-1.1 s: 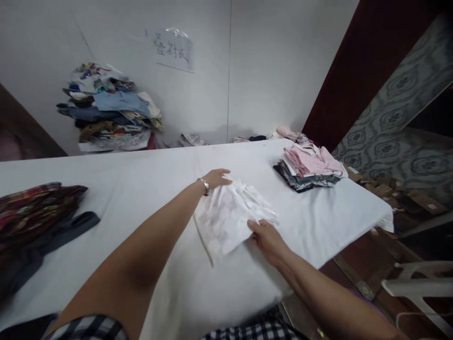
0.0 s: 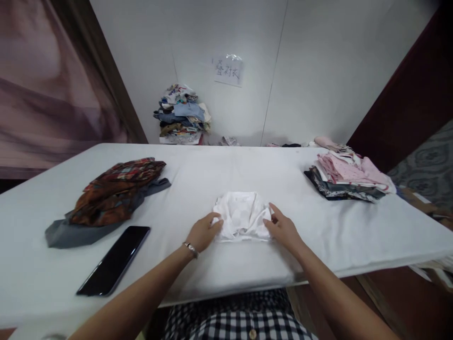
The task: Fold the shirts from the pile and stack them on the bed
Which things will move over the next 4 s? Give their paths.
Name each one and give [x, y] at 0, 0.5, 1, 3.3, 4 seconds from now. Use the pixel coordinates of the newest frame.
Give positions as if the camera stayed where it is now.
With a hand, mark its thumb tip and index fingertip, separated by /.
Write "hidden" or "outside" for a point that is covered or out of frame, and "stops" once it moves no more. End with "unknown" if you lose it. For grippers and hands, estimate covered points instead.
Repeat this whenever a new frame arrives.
white folded shirt: [242, 216] [238, 212] [240, 210] [361, 150] hidden
left hand: [219, 221]/[218, 217] [243, 234]/[240, 214] [237, 237]/[246, 226] unknown
right hand: [266, 221]/[268, 207] [247, 227]/[245, 210] [251, 224]/[249, 210] [355, 167]/[358, 166] unknown

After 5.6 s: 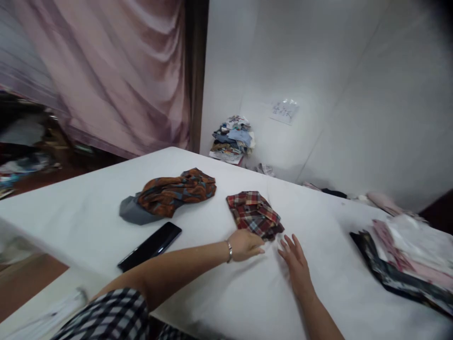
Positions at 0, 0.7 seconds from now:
left hand: [265, 248]/[266, 245] [242, 243]/[241, 229]
right hand: [286, 247]/[291, 235] [273, 220]/[273, 217]

